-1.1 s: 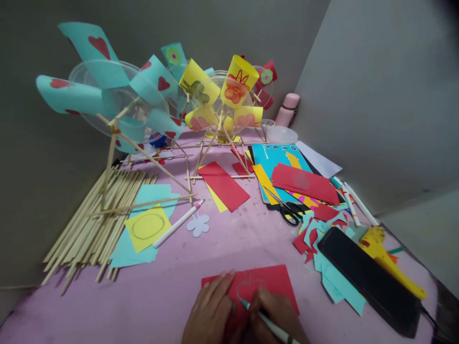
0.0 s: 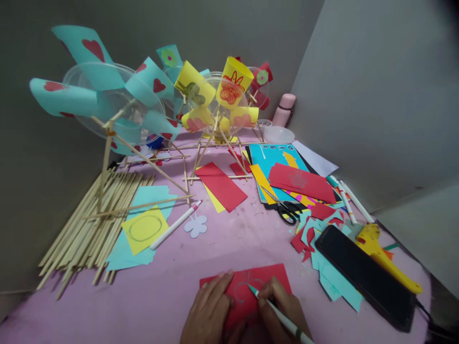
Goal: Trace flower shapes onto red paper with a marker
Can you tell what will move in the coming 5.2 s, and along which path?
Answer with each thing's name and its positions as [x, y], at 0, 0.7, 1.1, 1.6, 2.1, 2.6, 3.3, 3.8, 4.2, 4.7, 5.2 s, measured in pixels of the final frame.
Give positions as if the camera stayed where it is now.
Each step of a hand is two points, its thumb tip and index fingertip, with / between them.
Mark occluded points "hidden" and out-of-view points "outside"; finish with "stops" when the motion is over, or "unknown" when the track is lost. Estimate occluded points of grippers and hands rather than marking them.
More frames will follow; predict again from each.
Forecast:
white marker with green tip: [278, 313] [274, 314] [269, 316] [266, 317] [267, 320] [271, 322] [279, 316] [275, 312] [270, 312] [266, 313] [268, 317]
left hand: [237, 314]/[234, 306] [238, 315]/[234, 304] [237, 313]/[235, 300] [237, 314]/[236, 298] [236, 313]/[236, 297] [237, 313]/[236, 299] [238, 314]/[235, 305] [237, 313]/[234, 307] stops
right hand: [260, 299]/[264, 310] [257, 295]/[258, 307] [254, 299]/[252, 310] [255, 304]/[250, 313] [255, 311]/[251, 318] [257, 309]/[257, 320] [260, 305]/[265, 314] [258, 298]/[261, 309] [255, 300]/[257, 311] [257, 306]/[253, 313] [252, 307]/[254, 317]

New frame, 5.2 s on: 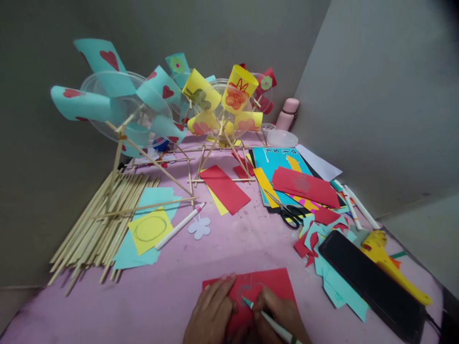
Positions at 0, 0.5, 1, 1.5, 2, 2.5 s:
white marker with green tip: [271, 322] [276, 324] [280, 316] [279, 317] [276, 319] [273, 320]
left hand: [237, 316]/[235, 313] [241, 318]/[236, 313] [239, 319]/[233, 311] [240, 318]/[236, 298] stops
right hand: [255, 310]/[257, 321] [259, 313]/[264, 320] [263, 307]/[268, 313] [259, 303]/[261, 306] [256, 305]/[255, 307] [256, 309]/[253, 311]

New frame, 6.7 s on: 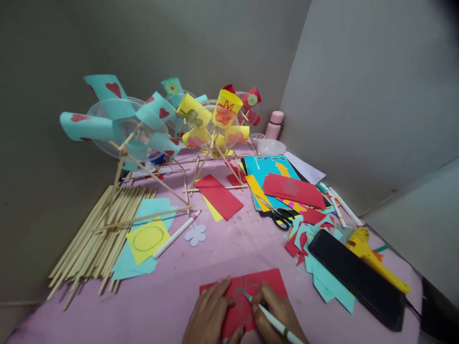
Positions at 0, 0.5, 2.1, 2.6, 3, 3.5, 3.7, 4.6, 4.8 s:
white marker with green tip: [272, 319] [269, 320] [271, 313] [273, 311] [276, 312] [284, 312] [287, 313] [292, 314] [292, 316]
right hand: [255, 307]/[256, 312] [255, 313]/[254, 316] [257, 304]/[256, 307] [260, 300]/[259, 304] [262, 300]/[262, 304] [266, 297]/[268, 302] [266, 297]/[270, 304] [269, 301]/[273, 306] [269, 302]/[273, 308]

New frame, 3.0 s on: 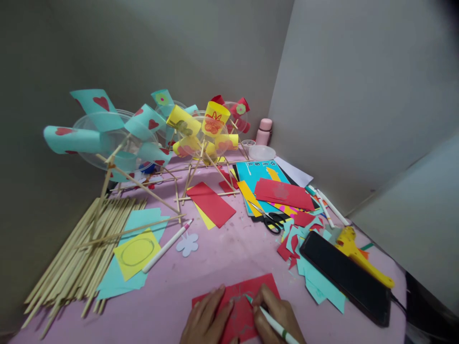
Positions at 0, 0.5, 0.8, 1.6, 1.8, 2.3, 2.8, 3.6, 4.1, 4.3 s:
white marker with green tip: [271, 320] [279, 320] [281, 320] [286, 321] [286, 323] [285, 325] [280, 324] [269, 323] [278, 322] [281, 321]
right hand: [257, 309]/[257, 313] [260, 305]/[263, 311] [261, 305]/[265, 312] [264, 309]/[268, 314] [264, 310]/[268, 316] [263, 315]/[267, 321] [259, 316]/[263, 320] [256, 311]/[256, 316] [260, 308]/[263, 312] [261, 308]/[264, 313]

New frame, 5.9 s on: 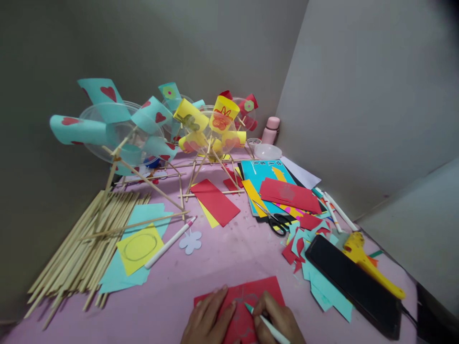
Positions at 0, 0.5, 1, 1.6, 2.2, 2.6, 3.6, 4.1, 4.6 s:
white marker with green tip: [268, 325] [269, 325] [279, 327] [279, 333] [269, 330] [266, 329] [266, 334] [270, 329] [270, 328]
right hand: [257, 319]/[255, 322] [259, 316]/[257, 321] [265, 315]/[265, 319] [265, 323]/[267, 326] [260, 326]/[259, 329] [257, 321]/[252, 324] [259, 336]/[256, 334] [259, 325]/[260, 331] [259, 319]/[255, 324]

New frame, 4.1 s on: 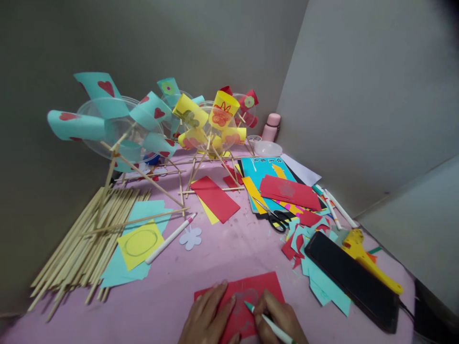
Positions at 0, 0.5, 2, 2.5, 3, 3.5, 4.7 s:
white marker with green tip: [269, 323] [269, 322] [278, 322] [279, 325] [267, 324] stops
right hand: [258, 318]/[259, 325] [258, 313]/[254, 318] [263, 311]/[266, 317] [263, 316]/[266, 322] [257, 318]/[254, 323] stops

